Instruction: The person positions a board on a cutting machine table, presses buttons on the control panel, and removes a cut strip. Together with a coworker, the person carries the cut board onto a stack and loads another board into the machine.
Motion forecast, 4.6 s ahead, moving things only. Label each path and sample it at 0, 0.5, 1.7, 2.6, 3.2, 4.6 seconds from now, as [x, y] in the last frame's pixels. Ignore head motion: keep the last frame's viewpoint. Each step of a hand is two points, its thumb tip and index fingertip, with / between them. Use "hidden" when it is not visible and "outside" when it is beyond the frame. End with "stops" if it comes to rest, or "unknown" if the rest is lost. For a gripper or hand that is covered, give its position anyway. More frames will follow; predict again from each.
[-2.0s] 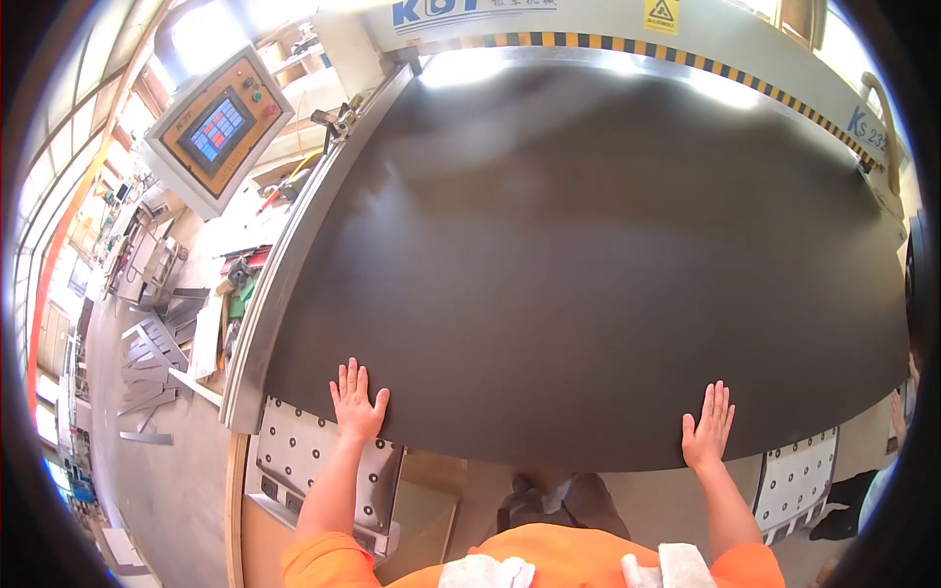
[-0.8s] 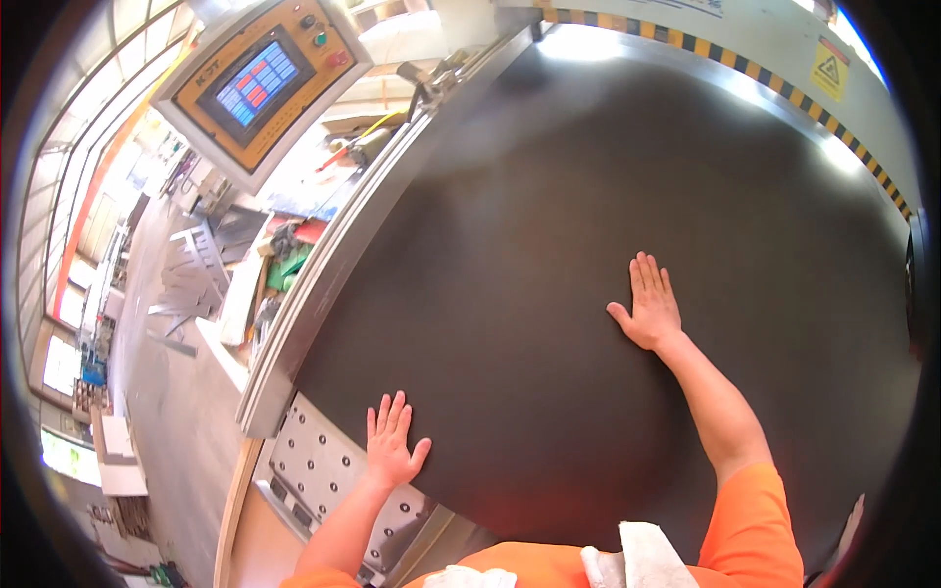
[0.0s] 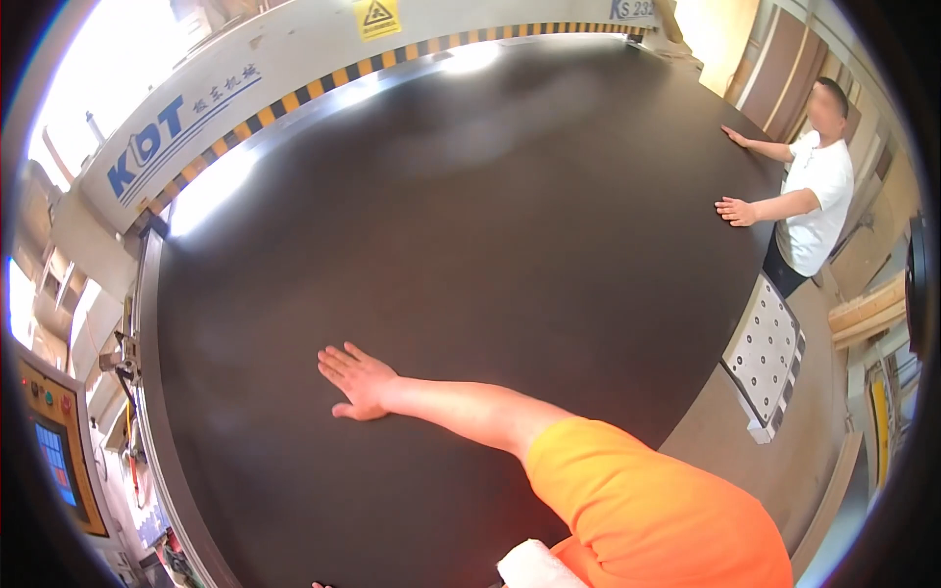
large dark laminated board: [456, 250] [404, 334] [290, 426] [474, 408] stops
left hand: outside/[327, 584] outside outside [91, 452]/[74, 447] [78, 431]/[61, 411] [403, 553]/[358, 546]
right hand: [338, 410]/[323, 365] [618, 306]/[627, 271] [470, 332]/[448, 283] [388, 416]/[350, 369] [389, 415]/[350, 370] [360, 426]/[340, 376]

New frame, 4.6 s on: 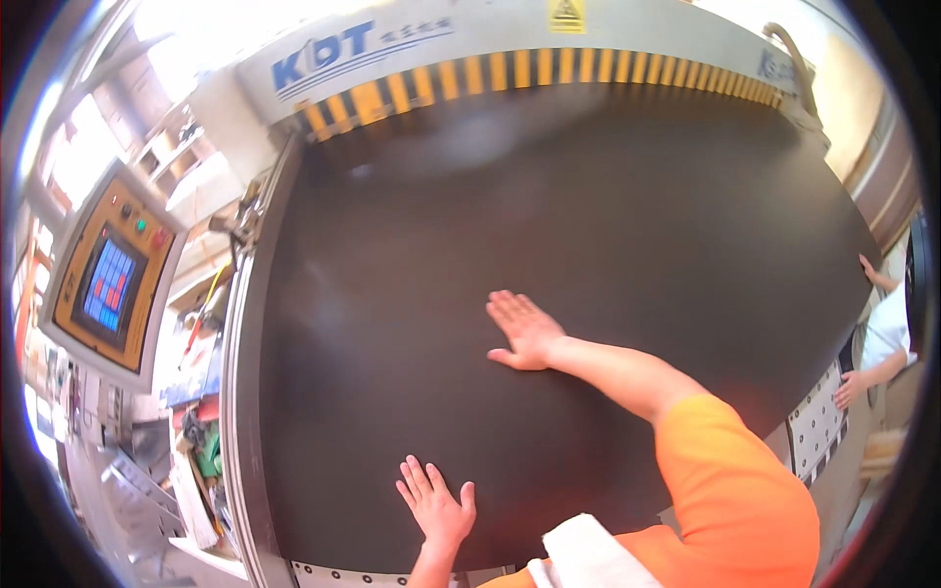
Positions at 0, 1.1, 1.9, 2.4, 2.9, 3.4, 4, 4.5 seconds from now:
left hand: [471, 486]/[430, 466] [451, 472]/[420, 459] [476, 461]/[445, 448] [505, 478]/[475, 471] [499, 489]/[475, 482] [484, 488]/[455, 480] [493, 490]/[464, 482] [483, 487]/[456, 479]
right hand: [494, 352]/[494, 302] [767, 330]/[779, 308] [777, 324]/[785, 304] [762, 319]/[772, 302] [847, 500]/[822, 514] unknown

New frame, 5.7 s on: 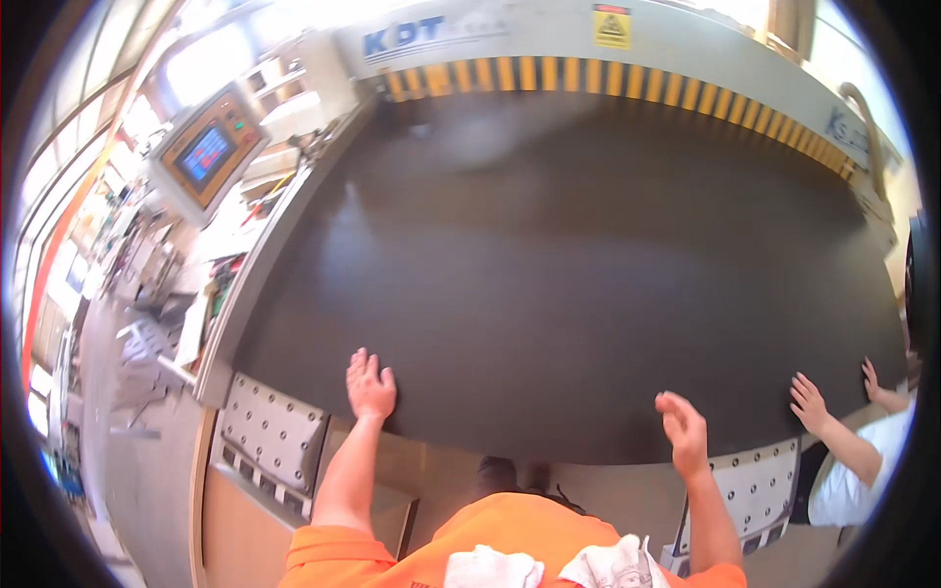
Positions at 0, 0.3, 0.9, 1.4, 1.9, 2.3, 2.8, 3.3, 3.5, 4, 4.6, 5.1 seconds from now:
large dark laminated board: [566, 250] [566, 250] [566, 250] [566, 250] [566, 250] [566, 250] [566, 250] [566, 250] [566, 250] [665, 269] [618, 245] [610, 219]
left hand: [386, 371]/[373, 356] [386, 371]/[373, 357] [388, 369]/[375, 355] [388, 368]/[375, 355] [383, 369]/[371, 356] [383, 369]/[371, 356] [389, 374]/[376, 361] [388, 382]/[374, 366] [379, 377]/[366, 363] [409, 386]/[380, 374] [425, 343]/[395, 330] [437, 269]/[410, 259]
right hand: [666, 421]/[665, 400] [699, 386]/[718, 361] unknown

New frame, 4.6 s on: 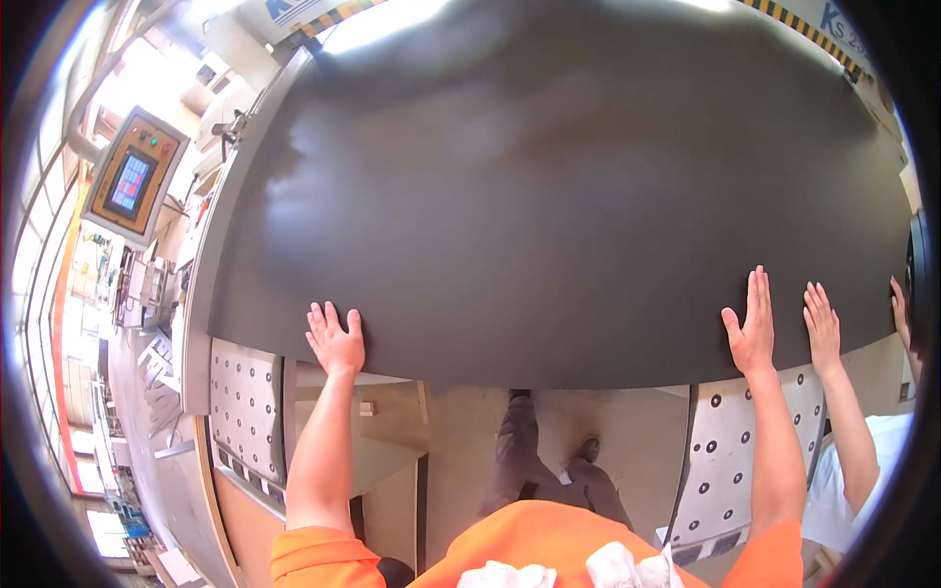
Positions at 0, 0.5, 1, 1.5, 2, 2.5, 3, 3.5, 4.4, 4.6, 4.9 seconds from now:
large dark laminated board: [544, 154] [538, 123] [519, 84] [518, 55] [517, 49] [525, 49] [600, 31] [595, 25] [376, 45] stops
left hand: [354, 311]/[325, 302] [358, 224]/[331, 219] [365, 161]/[351, 157] [382, 122]/[359, 122] [385, 107]/[361, 109] [388, 104]/[371, 110] [417, 108]/[407, 100] [422, 108]/[413, 100] [294, 116]/[290, 112] [187, 158]/[182, 150] [175, 156]/[173, 150]
right hand: [729, 310]/[756, 273] [728, 212]/[740, 196] [697, 132]/[708, 117] [675, 92]/[686, 81] [671, 77]/[679, 67] [669, 76]/[676, 68] [607, 82]/[623, 68] [609, 81]/[624, 68] [506, 86]/[514, 78] stops

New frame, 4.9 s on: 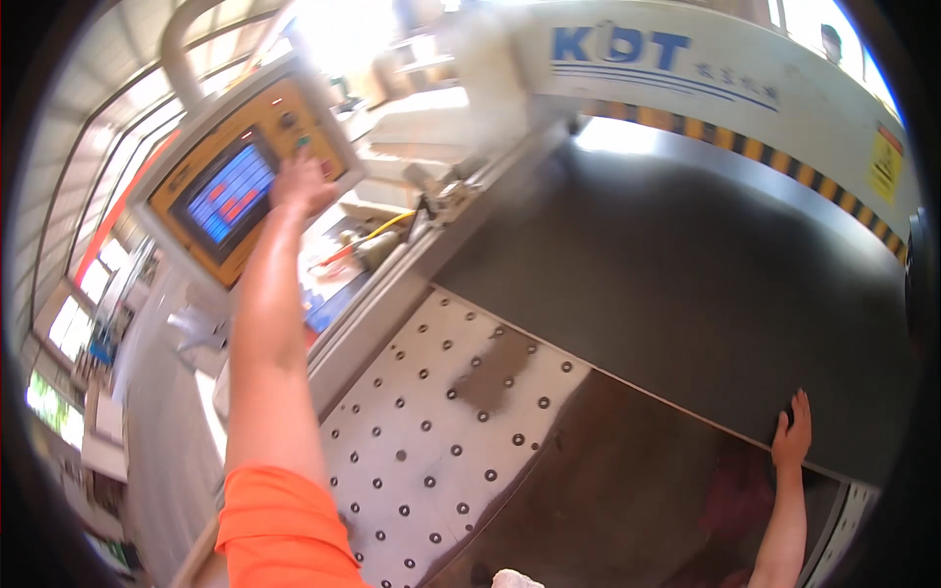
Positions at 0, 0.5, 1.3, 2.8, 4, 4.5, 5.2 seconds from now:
left hand: [321, 187]/[322, 170] [536, 312]/[552, 288] [722, 325]/[731, 307] [730, 366]/[713, 336] unknown
right hand: [789, 415]/[797, 398] [778, 416]/[791, 399] [767, 404]/[784, 386] [849, 427]/[865, 420] unknown

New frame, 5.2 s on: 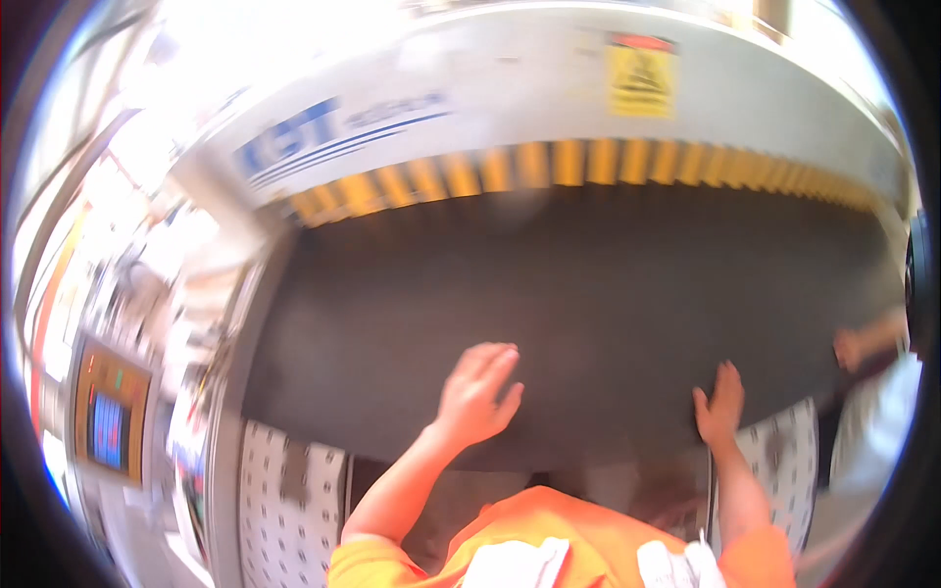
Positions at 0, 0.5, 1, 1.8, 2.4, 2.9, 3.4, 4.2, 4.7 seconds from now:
left hand: [513, 396]/[512, 367] [459, 431]/[440, 409] [458, 410]/[440, 386] [447, 345]/[430, 331] unknown

